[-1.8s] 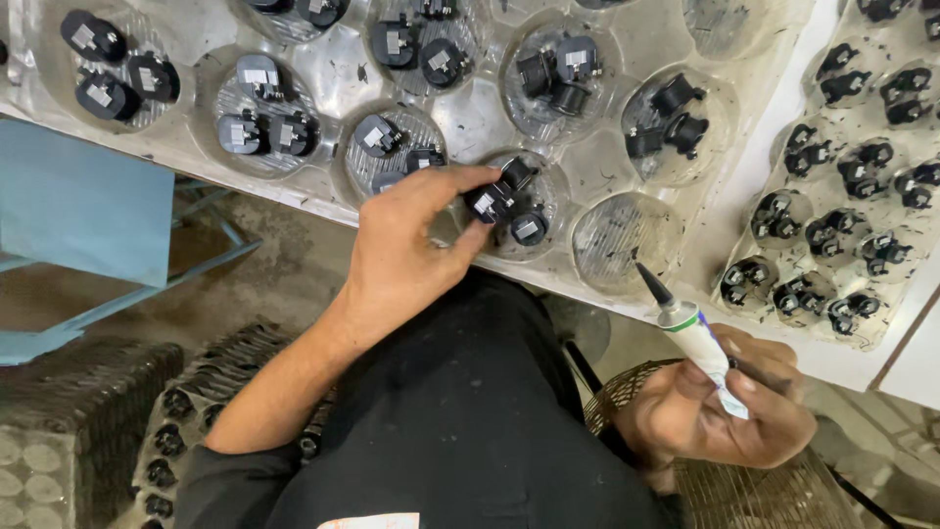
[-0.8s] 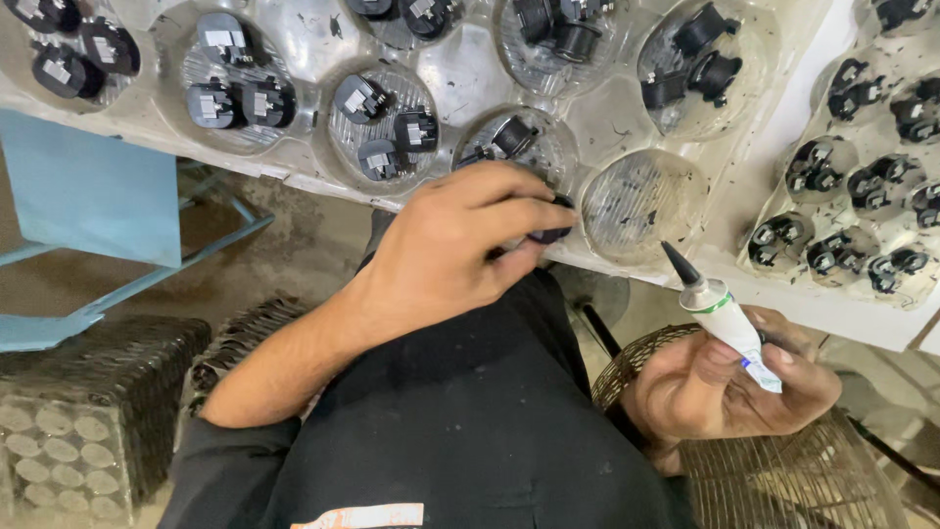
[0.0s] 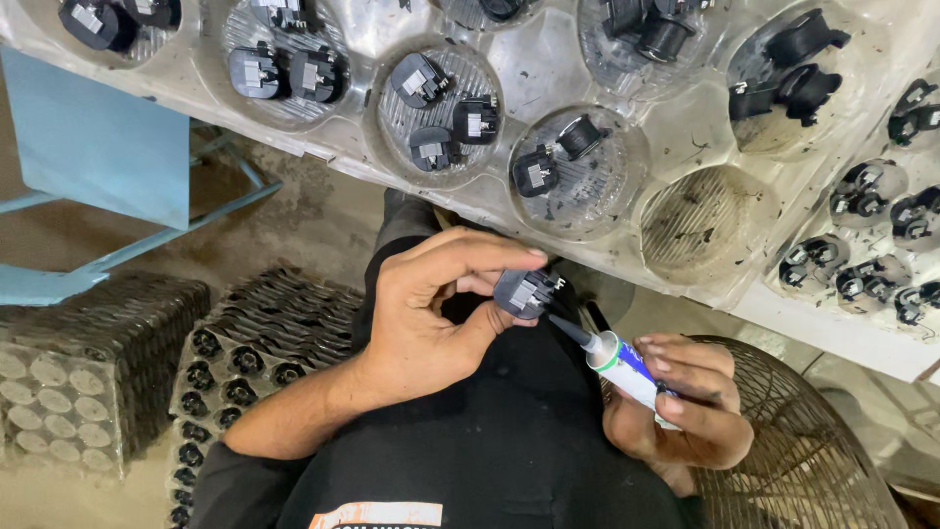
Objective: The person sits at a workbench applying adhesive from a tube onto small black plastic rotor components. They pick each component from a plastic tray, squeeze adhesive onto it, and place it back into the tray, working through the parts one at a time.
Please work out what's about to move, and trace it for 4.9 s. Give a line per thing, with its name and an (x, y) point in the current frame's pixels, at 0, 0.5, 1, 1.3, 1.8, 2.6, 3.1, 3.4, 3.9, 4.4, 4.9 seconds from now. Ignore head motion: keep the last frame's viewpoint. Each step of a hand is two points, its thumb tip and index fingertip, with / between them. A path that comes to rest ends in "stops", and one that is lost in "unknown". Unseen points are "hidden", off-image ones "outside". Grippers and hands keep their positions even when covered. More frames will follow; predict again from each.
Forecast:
white adhesive tube with black nozzle: (626, 369) (614, 368) (617, 369) (619, 369) (630, 367) (637, 356) (752, 384) (751, 378) (767, 363) (811, 357) (672, 351)
black plastic rotor component: (523, 292) (529, 292) (530, 287) (534, 285) (556, 311) (543, 300) (590, 213) (586, 206) stops
black plastic rotor component: (580, 138) (580, 138) (580, 138) (580, 138) (580, 138) (580, 138) (580, 138) (589, 134) (582, 174) (572, 226) (557, 259)
left hand: (521, 300)/(531, 257) (525, 303)/(539, 251) (525, 302)/(535, 244) (535, 310)/(546, 246) (537, 328)/(569, 276) (522, 316)/(563, 271) (565, 223)/(600, 196) (575, 206)/(621, 177) (598, 138)/(618, 79) (570, 220)/(584, 186) (575, 297)/(553, 186)
right hand: (627, 362)/(675, 391) (610, 376)/(653, 397) (601, 394)/(656, 403) (624, 374)/(669, 402) (638, 366)/(681, 403) (650, 362)/(699, 388) (759, 394)/(812, 422) (768, 395)/(819, 421) (777, 374)/(833, 403) (827, 392)/(855, 365) (672, 354)/(737, 375)

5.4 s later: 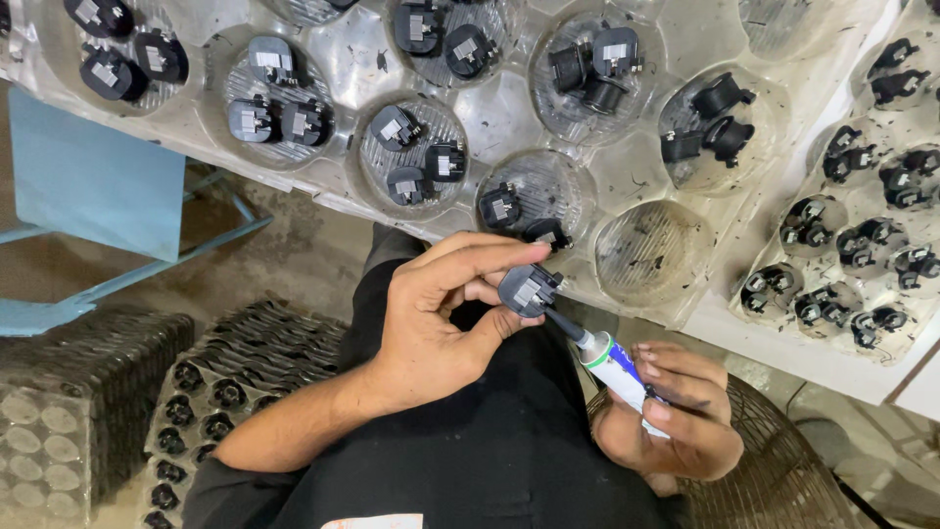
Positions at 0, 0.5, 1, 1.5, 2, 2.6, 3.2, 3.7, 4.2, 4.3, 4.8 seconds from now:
white adhesive tube with black nozzle: (617, 372) (615, 368) (614, 369) (650, 388) (627, 376) (616, 373) (718, 388) (694, 390) (645, 377) (635, 384) (533, 355)
black plastic rotor component: (527, 289) (538, 288) (535, 284) (546, 300) (553, 316) (538, 315) (558, 168) (549, 172) (541, 176) stops
black plastic rotor component: (602, 96) (602, 96) (602, 96) (602, 96) (602, 96) (602, 96) (602, 96) (602, 96) (546, 111) (533, 114) (455, 136)
left hand: (529, 308)/(539, 251) (537, 314)/(551, 246) (533, 310)/(548, 242) (544, 330)/(563, 270) (542, 341)/(568, 282) (524, 334)/(564, 295) (529, 181)/(564, 169) (536, 174)/(534, 168) (588, 96)/(598, 75) (602, 85)/(610, 72) (437, 166)/(450, 107)
right hand: (608, 373)/(660, 396) (609, 371)/(643, 395) (616, 371)/(644, 397) (646, 383)/(697, 422) (636, 372)/(675, 415) (620, 372)/(651, 401) (733, 397)/(764, 426) (709, 409)/(744, 434) (650, 399)/(687, 433) (637, 404)/(674, 440) (530, 375)/(576, 377)

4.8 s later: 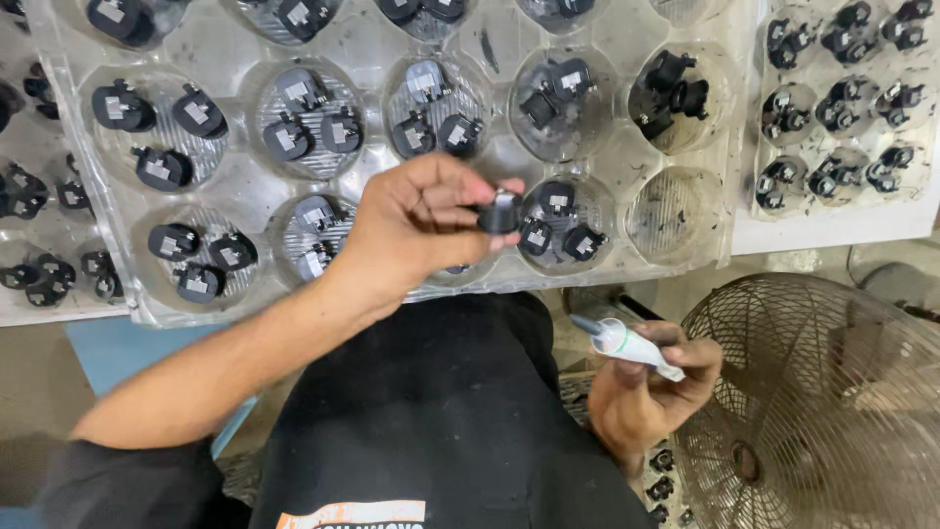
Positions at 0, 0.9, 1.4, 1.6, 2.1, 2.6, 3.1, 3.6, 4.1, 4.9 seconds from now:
white adhesive tube with black nozzle: (629, 345) (575, 333) (557, 338) (550, 341) (555, 335) (554, 331) (573, 334) (571, 326) (590, 314) (746, 314)
black plastic rotor component: (499, 213) (469, 270) (465, 266) (469, 272) (474, 262) (473, 256) (498, 283) (497, 280) (498, 275) (584, 137)
left hand: (498, 242)/(492, 197) (474, 284)/(468, 239) (465, 281)/(464, 230) (465, 289)/(467, 238) (471, 283)/(472, 229) (475, 284)/(471, 223) (487, 311)/(501, 253) (480, 303)/(499, 249) (488, 296)/(501, 243) (564, 129)/(590, 119)
right hand: (636, 362)/(672, 346) (576, 328)/(625, 345) (561, 340)/(590, 360) (551, 359)/(574, 363) (563, 351)/(573, 359) (564, 342)/(576, 354) (577, 333)/(612, 352) (576, 335)/(601, 349) (599, 325)/(646, 332) (754, 322)/(803, 344)

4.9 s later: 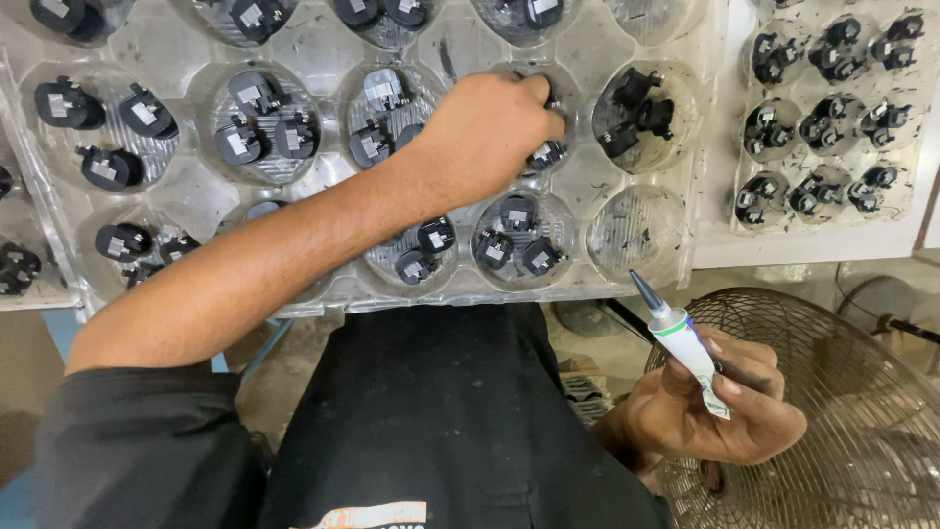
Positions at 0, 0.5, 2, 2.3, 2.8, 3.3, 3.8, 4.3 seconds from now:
white adhesive tube with black nozzle: (684, 345) (666, 337) (511, 387) (510, 389) (516, 384) (513, 379) stops
black plastic rotor component: hidden hidden (402, 335) (403, 335) (407, 327) (412, 314) (432, 334) (433, 329)
left hand: (523, 144)/(548, 136) (504, 116)/(516, 85) (409, 353)/(410, 294) (406, 355)/(414, 298) (415, 351)/(420, 290) (424, 340)/(426, 277) (433, 356)/(449, 299) (426, 349)/(453, 297)
right hand: (689, 355)/(738, 379) (669, 346)/(718, 367) (511, 386)/(546, 412) (514, 399)/(534, 415) (512, 406)/(546, 407) (520, 388)/(541, 403) (529, 376)/(550, 404) (525, 373)/(544, 398)

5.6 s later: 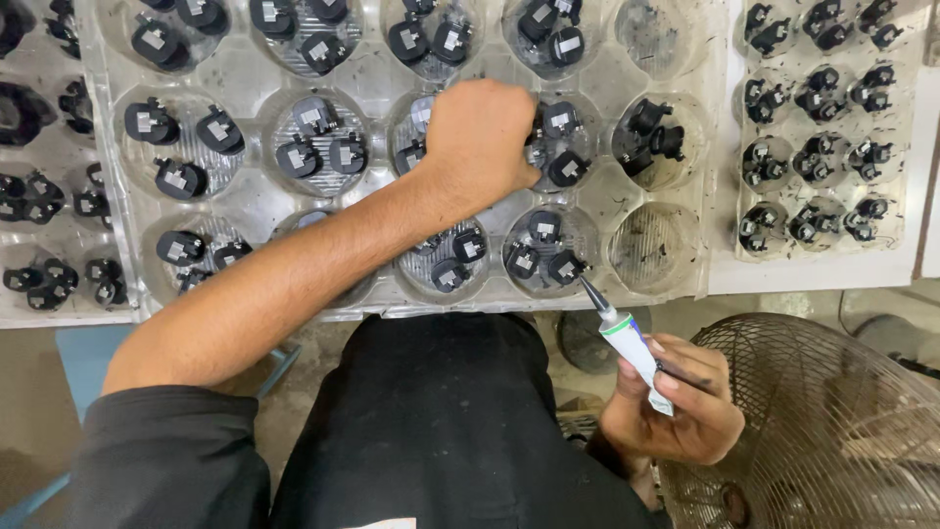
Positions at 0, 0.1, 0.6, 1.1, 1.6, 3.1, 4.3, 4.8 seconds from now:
white adhesive tube with black nozzle: (632, 347) (640, 346) (679, 330) (701, 320) (627, 330) (558, 378) (561, 368) (562, 356)
black plastic rotor component: (558, 119) (558, 119) (568, 116) (585, 100) (512, 282) (469, 310) (485, 328) (480, 323)
left hand: (525, 171)/(508, 136) (524, 176)/(505, 139) (561, 141)/(541, 106) (578, 127)/(587, 72) (510, 301)/(532, 243) (470, 330)/(477, 277) (479, 354)/(501, 299) (456, 334)/(497, 302)
right hand: (629, 353)/(669, 369) (638, 352)/(678, 367) (678, 335)/(722, 351) (702, 329)/(743, 347) (631, 347)/(671, 339) (566, 389)/(585, 402) (569, 366)/(602, 385) (569, 354)/(612, 372)

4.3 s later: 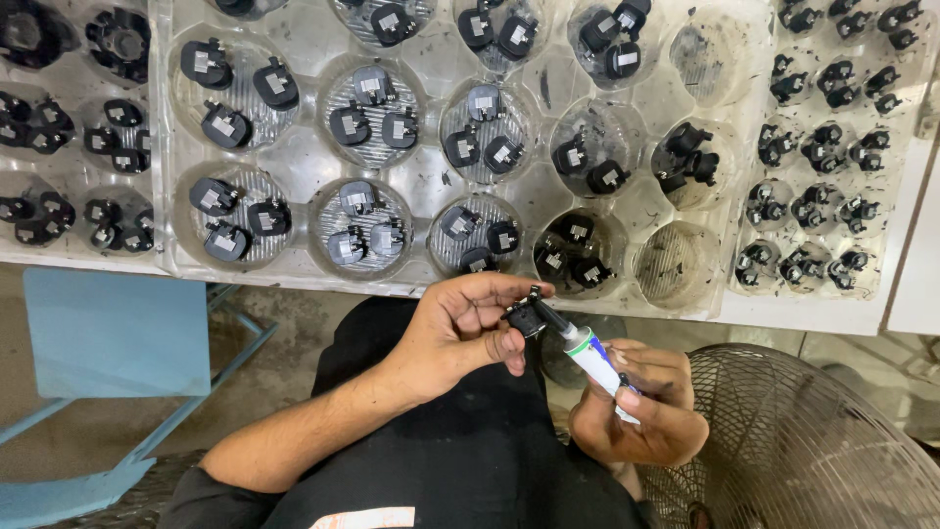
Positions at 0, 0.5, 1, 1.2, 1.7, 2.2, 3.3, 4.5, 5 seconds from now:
white adhesive tube with black nozzle: (596, 363) (597, 352) (658, 339) (660, 336) (687, 337) (722, 342) (781, 329) (634, 357) (623, 360)
black plastic rotor component: (526, 316) (523, 310) (531, 284) (539, 291) (566, 142) (605, 123) stops
black plastic rotor component: (686, 138) (686, 138) (686, 138) (686, 138) (686, 138) (686, 138) (782, 134) (568, 278) (560, 281)
left hand: (522, 339)/(544, 290) (505, 316)/(541, 292) (530, 313)/(537, 259) (542, 324)/(551, 267) (561, 175)/(584, 124) (607, 113)/(602, 111) (742, 168)/(800, 108) (561, 300)/(585, 244) (554, 307)/(575, 249)
right hand: (602, 363)/(639, 383) (604, 351)/(647, 372) (673, 344)/(711, 357) (667, 342)/(710, 355) (696, 349)/(740, 365) (730, 349)/(768, 367) (785, 336)/(815, 349) (629, 359)/(676, 382) (614, 382)/(657, 384)

